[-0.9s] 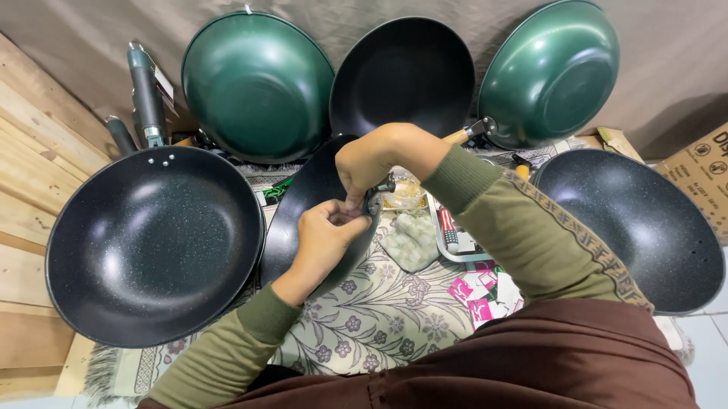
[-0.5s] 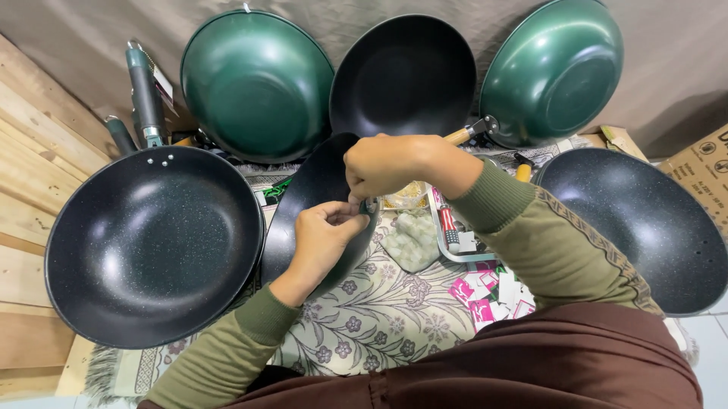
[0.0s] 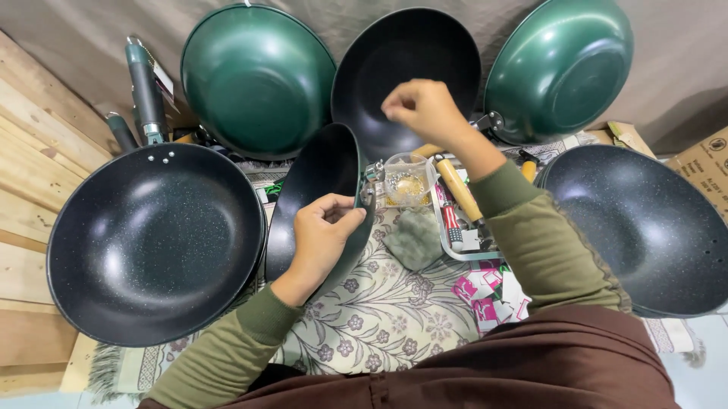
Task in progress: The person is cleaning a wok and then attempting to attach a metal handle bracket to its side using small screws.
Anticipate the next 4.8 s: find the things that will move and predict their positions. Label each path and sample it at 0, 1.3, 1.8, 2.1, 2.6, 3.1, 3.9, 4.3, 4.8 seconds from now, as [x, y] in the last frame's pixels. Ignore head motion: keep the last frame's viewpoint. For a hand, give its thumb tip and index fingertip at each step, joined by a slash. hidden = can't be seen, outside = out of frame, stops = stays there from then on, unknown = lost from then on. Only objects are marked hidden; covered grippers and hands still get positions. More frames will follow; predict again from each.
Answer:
metal handle bracket: [372, 182] [372, 183] [362, 177] [362, 171] [360, 171] [361, 172] [362, 174] [363, 176] [356, 175]
small metal screw: hidden hidden [381, 167] [364, 190] [360, 191] [357, 192] [358, 193] [360, 196] [359, 203]
right hand: [385, 114]/[383, 108] [402, 190]/[409, 180] [381, 166]/[384, 165] [361, 192]/[367, 192] [364, 192]/[365, 188] [359, 200]/[360, 186] [361, 195]/[359, 194] [360, 198]/[361, 195] [359, 201]/[364, 198]

